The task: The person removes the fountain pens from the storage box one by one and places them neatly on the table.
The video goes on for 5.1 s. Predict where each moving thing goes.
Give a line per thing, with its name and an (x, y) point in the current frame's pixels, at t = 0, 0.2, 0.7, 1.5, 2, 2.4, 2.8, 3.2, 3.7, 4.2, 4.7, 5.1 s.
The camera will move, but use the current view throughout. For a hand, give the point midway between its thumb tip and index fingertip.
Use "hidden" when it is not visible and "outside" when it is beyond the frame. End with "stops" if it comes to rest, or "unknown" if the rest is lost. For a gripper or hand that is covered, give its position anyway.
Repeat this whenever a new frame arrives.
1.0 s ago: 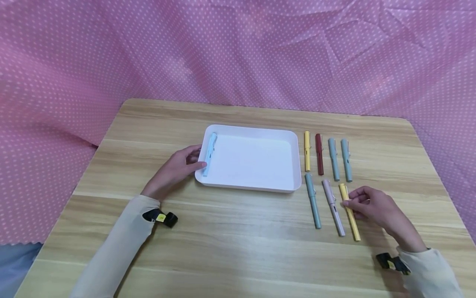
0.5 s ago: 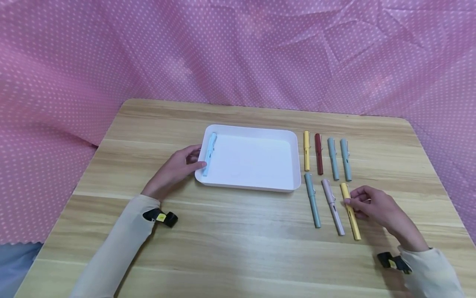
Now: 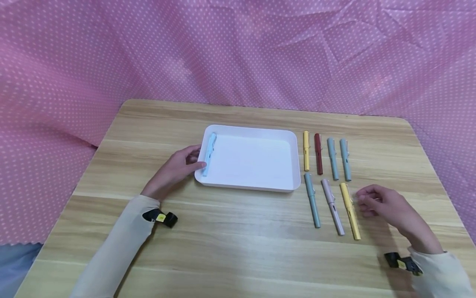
right hand: (355, 196) (362, 191) (366, 181) (346, 164) (324, 153) (302, 148) (282, 143) (261, 138) (235, 136) (218, 138) unknown

